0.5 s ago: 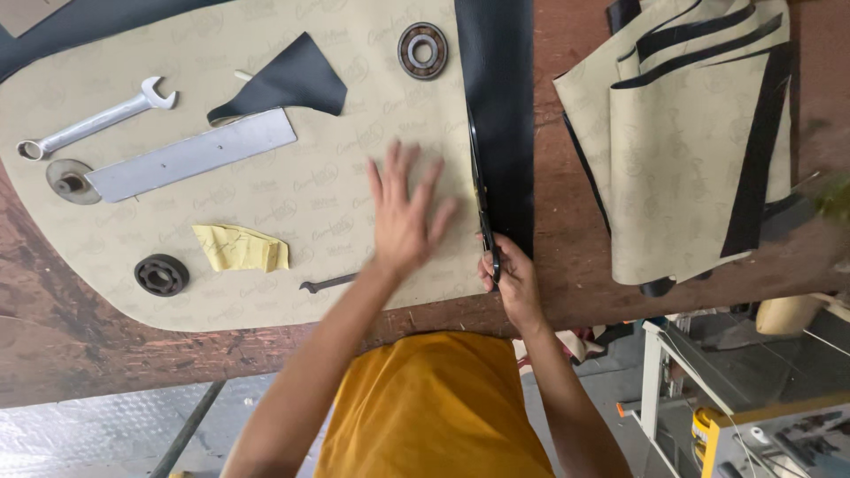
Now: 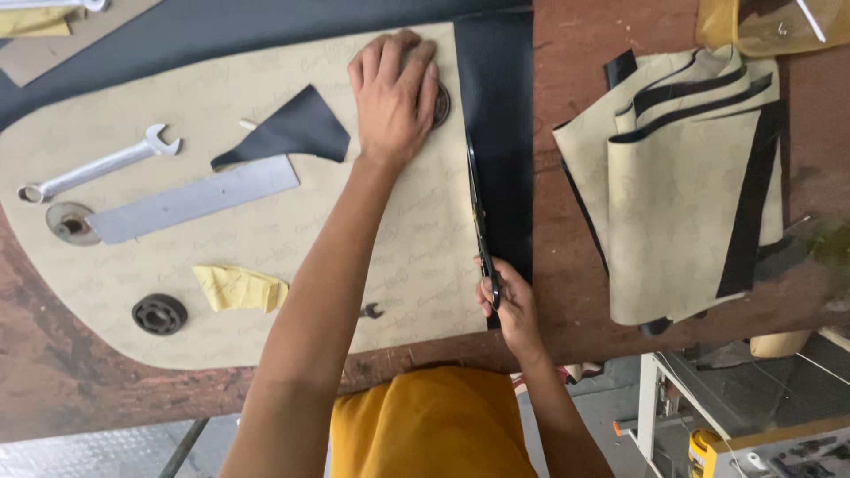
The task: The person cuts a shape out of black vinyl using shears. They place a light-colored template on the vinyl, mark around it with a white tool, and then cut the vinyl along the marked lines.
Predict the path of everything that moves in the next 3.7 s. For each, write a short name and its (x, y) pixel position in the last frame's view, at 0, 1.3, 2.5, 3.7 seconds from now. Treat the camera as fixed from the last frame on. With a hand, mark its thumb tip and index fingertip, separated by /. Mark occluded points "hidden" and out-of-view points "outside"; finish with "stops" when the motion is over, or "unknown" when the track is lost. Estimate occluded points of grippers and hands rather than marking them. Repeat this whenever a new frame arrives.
black-handled shears: (481, 232) (468, 180) (467, 153) hidden
black vinyl strip: (501, 153) (501, 153) (501, 153) (581, 276)
left hand: (432, 64)/(431, 41) (424, 71)/(420, 48) (423, 64)/(419, 43) (628, 293)/(654, 272)
right hand: (484, 278)/(475, 260) (471, 235)/(462, 220) (470, 218)/(462, 197) (554, 289)/(578, 265)

